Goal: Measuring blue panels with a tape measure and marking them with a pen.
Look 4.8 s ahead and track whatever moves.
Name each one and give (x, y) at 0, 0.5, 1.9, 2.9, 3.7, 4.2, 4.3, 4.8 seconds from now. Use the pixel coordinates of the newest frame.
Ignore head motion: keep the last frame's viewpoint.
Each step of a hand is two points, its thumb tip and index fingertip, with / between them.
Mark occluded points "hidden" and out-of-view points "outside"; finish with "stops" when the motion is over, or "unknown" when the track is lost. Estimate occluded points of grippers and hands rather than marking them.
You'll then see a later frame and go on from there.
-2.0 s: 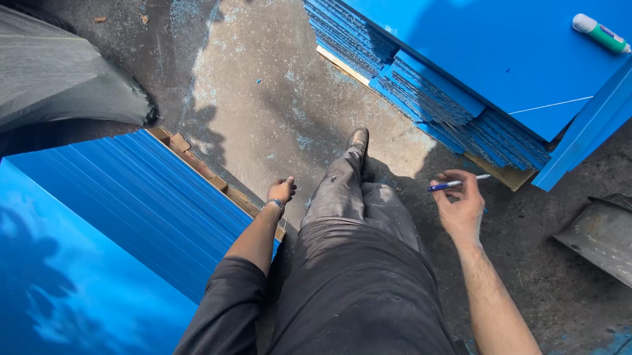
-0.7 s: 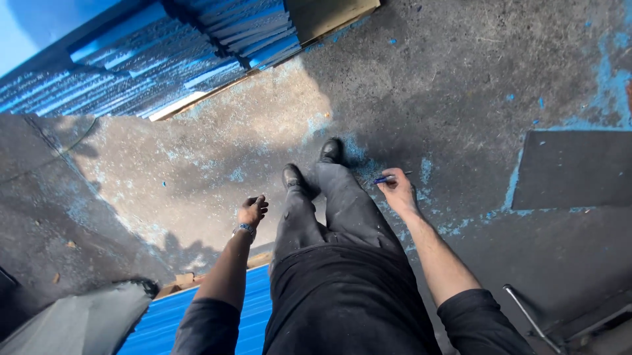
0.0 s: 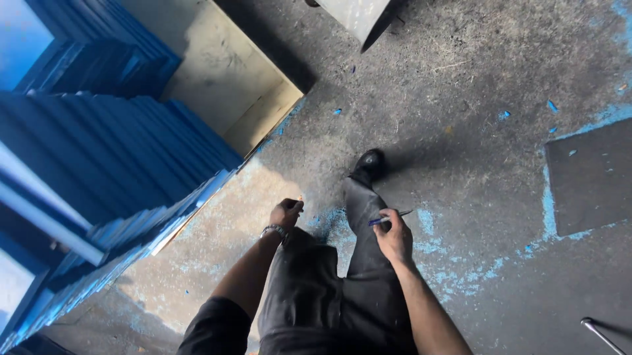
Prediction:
blue and white marker pen: (388, 218) (398, 202) (454, 176) outside outside outside outside outside
small blue pen cap: (354, 69) (354, 69) (294, 241) outside hidden hidden hidden hidden
left hand: (305, 204)/(299, 205) (348, 88)/(345, 87) (325, 225)/(316, 205) outside outside outside outside outside
right hand: (376, 227)/(381, 214) (387, 206)/(395, 200) (428, 176)/(421, 167) outside outside outside (4, 233)/(19, 223) (58, 234)/(62, 226)

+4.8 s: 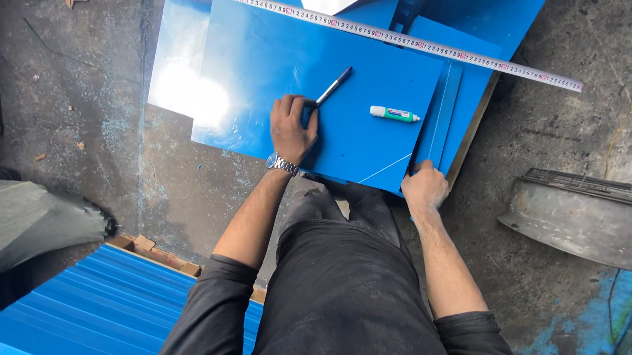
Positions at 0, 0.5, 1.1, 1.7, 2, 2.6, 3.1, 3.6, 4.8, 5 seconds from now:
metal divider compass: hidden (427, 179) (372, 169) (408, 174) (420, 179) (404, 183) (366, 174) (368, 172) (370, 194) (368, 193)
left hand: (315, 111)/(313, 104) (312, 111)/(306, 101) (368, 162)/(365, 167) (333, 156)/(329, 149) (333, 167)/(328, 138) (336, 177)/(331, 136) (349, 174)/(345, 133) (349, 171)/(345, 132) (347, 184)/(342, 136) (347, 177)/(339, 135)
right hand: (410, 173)/(417, 173) (423, 194)/(426, 195) (373, 188)/(385, 187) (413, 190)/(416, 187) (425, 191)/(433, 186) (415, 191)/(416, 190) (377, 181)/(380, 180) (379, 179)/(381, 179) (376, 201)/(383, 199) (374, 199)/(381, 197)

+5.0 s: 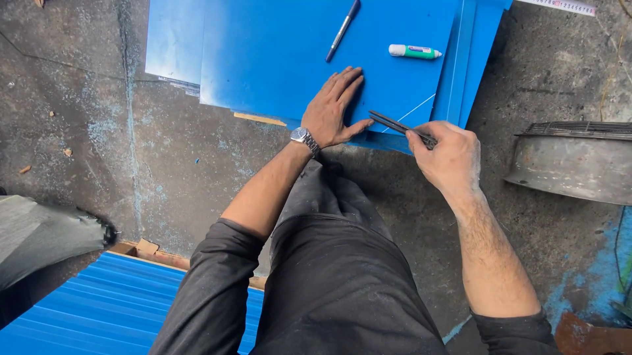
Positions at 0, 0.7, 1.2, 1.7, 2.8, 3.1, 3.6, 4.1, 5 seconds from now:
metal divider compass: (403, 129) (393, 112) (391, 106) (390, 106) (381, 103) (370, 102) (384, 93) (377, 104) (387, 96)
left hand: (374, 122)/(362, 75) (371, 111)/(363, 72) (369, 106)/(363, 68) (369, 106)/(363, 69) (373, 109)/(359, 68) (371, 109)/(358, 69) (372, 111)/(358, 69) (372, 111)/(357, 69) (369, 106)/(358, 69)
right hand: (411, 134)/(418, 132) (403, 118)/(411, 115) (401, 110)/(409, 110) (399, 110)/(410, 109) (404, 112)/(405, 109) (391, 111)/(395, 109) (392, 91)/(408, 91) (401, 114)/(404, 108) (400, 91)/(416, 92)

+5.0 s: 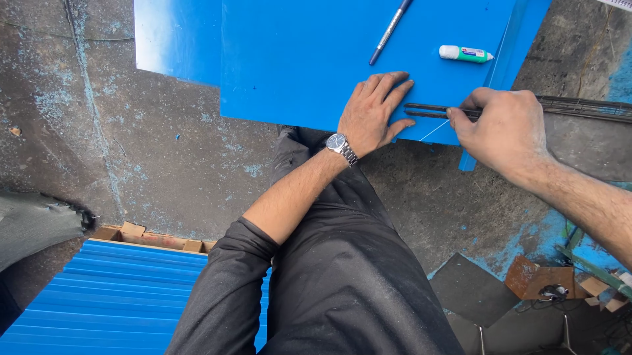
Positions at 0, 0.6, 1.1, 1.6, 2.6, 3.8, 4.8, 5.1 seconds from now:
metal divider compass: (439, 111) (438, 123) (430, 120) (426, 117) (428, 124) (442, 121) (443, 118) (438, 112)
left hand: (416, 120)/(409, 79) (397, 105)/(400, 89) (394, 105)/(398, 89) (394, 105)/(396, 91) (402, 101)/(403, 89) (397, 127)/(415, 87) stops
right hand: (458, 110)/(474, 110) (464, 156)/(454, 120) (467, 133)/(449, 119) (467, 137)/(444, 122) (443, 137)/(447, 130) (466, 124)/(463, 127) (463, 128)/(467, 121) (463, 120)/(474, 118)

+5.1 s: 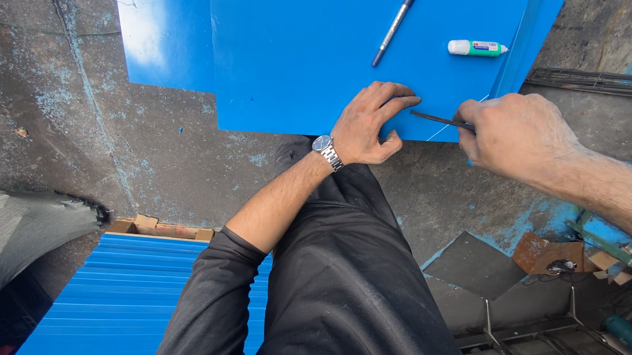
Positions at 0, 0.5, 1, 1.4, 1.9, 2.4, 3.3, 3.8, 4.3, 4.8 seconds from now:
metal divider compass: (441, 120) (437, 124) (384, 186) (389, 198) (347, 159) (339, 139) (518, 65) (548, 45) (595, 11) (588, 2)
blue panel with white corner line: (360, 59) (360, 59) (360, 59) (360, 59) (360, 59) (373, 42) (322, 46) (337, 42) (350, 41) (350, 41)
left hand: (393, 136)/(415, 100) (395, 132)/(414, 99) (381, 178)/(379, 184) (365, 176)/(363, 184) (302, 153)/(296, 140) (228, 45)/(199, 9) (201, 33)/outside (225, 10)/outside (478, 11)/outside (518, 6)/outside
right hand: (467, 129)/(479, 127) (475, 147)/(463, 131) (417, 222)/(412, 206) (394, 239)/(394, 201) (372, 181)/(370, 175) (356, 170)/(355, 170) (541, 93)/(533, 95) (567, 67)/(561, 70) (616, 25)/(612, 25) (612, 12)/(610, 15)

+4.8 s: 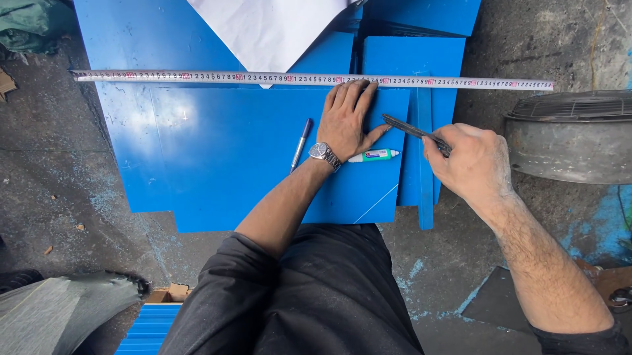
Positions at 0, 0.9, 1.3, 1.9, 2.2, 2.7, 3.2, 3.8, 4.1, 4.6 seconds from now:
metal divider compass: (416, 133) (409, 127) (409, 127) (407, 128) (393, 122) (388, 124) (392, 112) (402, 126) (393, 125) (381, 119)
right hand: (431, 140)/(436, 139) (424, 135)/(434, 136) (423, 136)/(433, 136) (421, 136)/(432, 140) (410, 133)/(419, 133) (409, 133)/(422, 135) (408, 114)/(427, 115) (418, 131)/(427, 136) (416, 138)/(421, 135) (410, 124)/(415, 125)

